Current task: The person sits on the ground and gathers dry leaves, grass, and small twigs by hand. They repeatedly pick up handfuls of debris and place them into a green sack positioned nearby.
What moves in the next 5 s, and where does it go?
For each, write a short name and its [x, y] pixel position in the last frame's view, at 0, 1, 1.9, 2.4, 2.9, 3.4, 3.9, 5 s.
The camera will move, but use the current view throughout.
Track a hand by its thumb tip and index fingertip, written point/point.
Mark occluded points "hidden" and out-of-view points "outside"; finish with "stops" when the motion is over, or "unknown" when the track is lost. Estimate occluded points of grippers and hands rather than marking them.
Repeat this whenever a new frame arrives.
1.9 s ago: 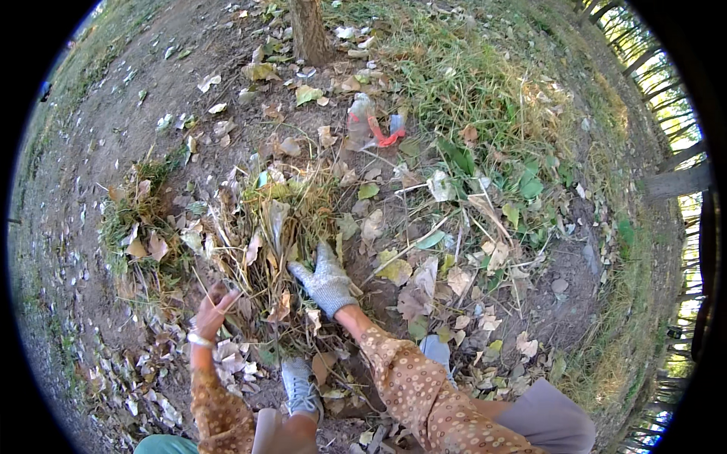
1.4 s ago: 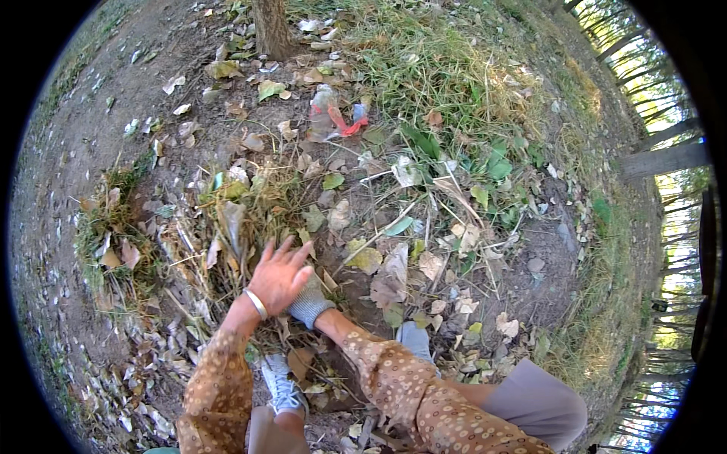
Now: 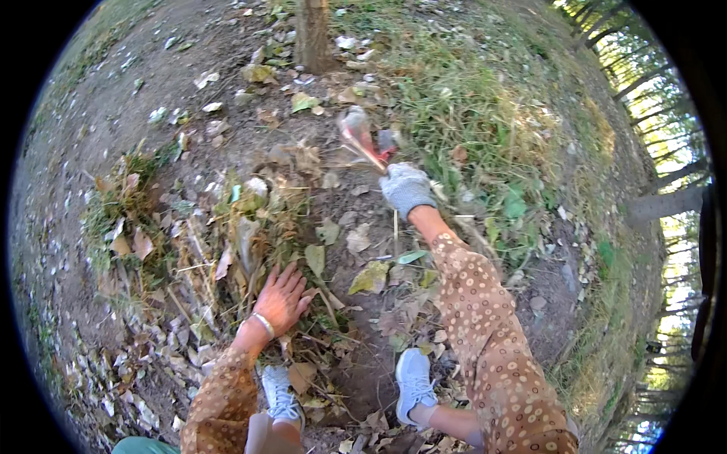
bunch of pale dry stalks: [446, 238] [446, 238] [528, 215] [516, 271] [430, 284] [470, 321] [455, 312] [436, 335]
right hand: [385, 178]/[393, 178] [522, 233]/[525, 226] [518, 243]/[524, 241] [511, 300]/[524, 282] [441, 301]/[453, 295] [479, 342]/[489, 332] [469, 327]/[479, 315] [441, 360]/[470, 325]

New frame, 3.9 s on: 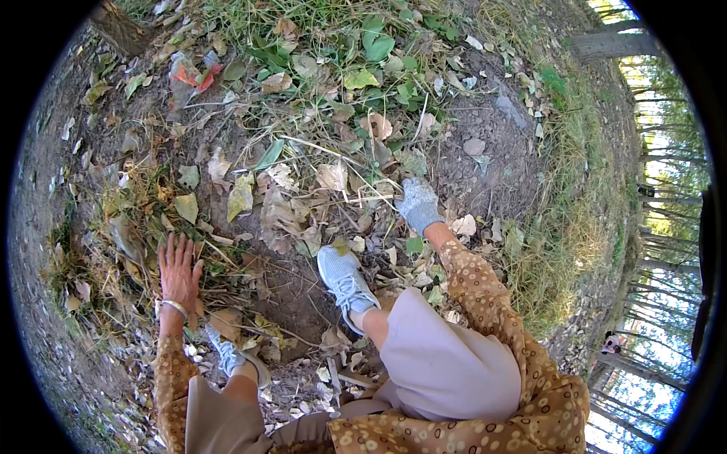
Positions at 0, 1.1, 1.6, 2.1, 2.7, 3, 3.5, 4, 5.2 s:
bunch of pale dry stalks: [373, 190] [354, 223] [355, 220] [300, 178] [266, 243] [263, 235] [271, 203] [287, 211] [313, 204]
right hand: [398, 201]/[406, 182] [372, 250]/[392, 197] [376, 234]/[386, 207] [327, 182]/[336, 158] [295, 255]/[279, 208] [290, 226]/[277, 199] [304, 204]/[300, 167] [312, 225]/[312, 177] [479, 96]/[475, 102]

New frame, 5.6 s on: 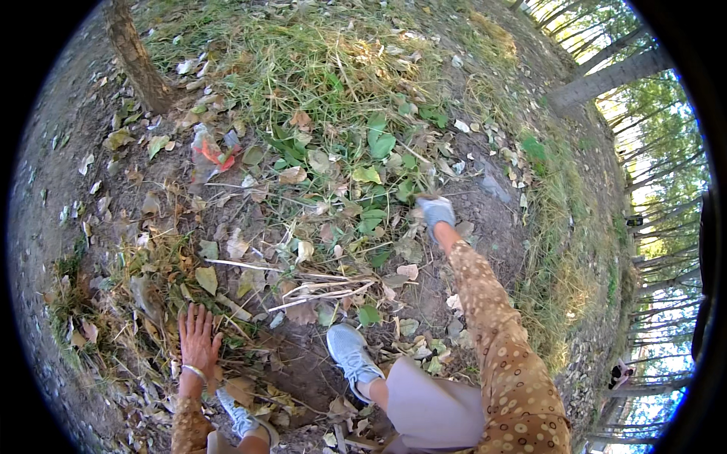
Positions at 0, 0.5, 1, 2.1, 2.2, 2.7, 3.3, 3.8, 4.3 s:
large pile of dry grass and leaves: [159, 293] [159, 293] [159, 293] [159, 293] [159, 293] [159, 293] [159, 293] [163, 291] [154, 323]
bunch of pale dry stalks: [324, 289] [324, 289] [324, 289] [324, 289] [324, 289] [293, 273] [331, 118] [130, 303] [152, 292]
clump of green leafy weeds: [377, 145] [377, 145] [366, 164] [390, 134] [349, 155] [306, 178] stops
left hand: [218, 335]/[207, 313] [221, 332]/[210, 310] [223, 335]/[210, 312] [227, 331]/[215, 308] [222, 335]/[209, 312] [239, 335]/[226, 310] [131, 353]/[143, 351] [172, 329]/[165, 313] [147, 339]/[150, 338]
right hand: [418, 195]/[421, 198] [341, 212]/[334, 190] [376, 210]/[374, 189] [458, 50]/[472, 32] [414, 117]/[423, 92] [322, 280]/[301, 256] [342, 133]/[335, 121] [148, 318]/[145, 273] [160, 311]/[157, 272]

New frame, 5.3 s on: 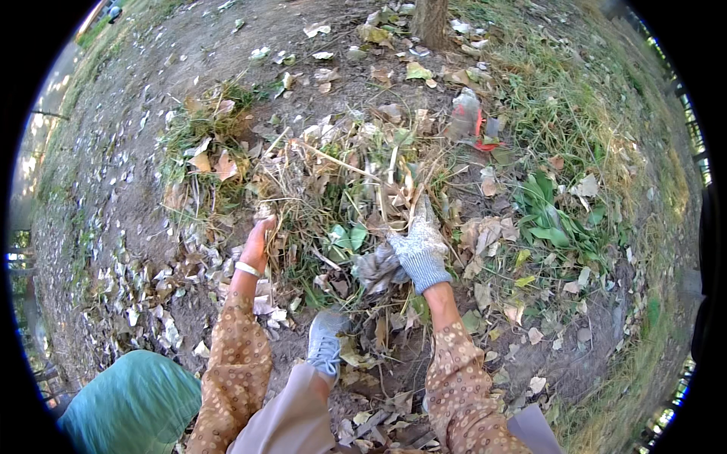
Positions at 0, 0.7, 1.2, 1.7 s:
large pile of dry grass and leaves: [341, 210] [384, 191] [390, 206] [390, 206]
bunch of pale dry stalks: [386, 191] [395, 181] [400, 205] [400, 205]
left hand: [266, 220]/[276, 219] [348, 216]/[346, 203] [307, 248]/[302, 231] [334, 328]/[332, 334]
right hand: [385, 229]/[424, 197] [383, 227]/[411, 193] [387, 247]/[416, 219] [450, 189]/[447, 172]

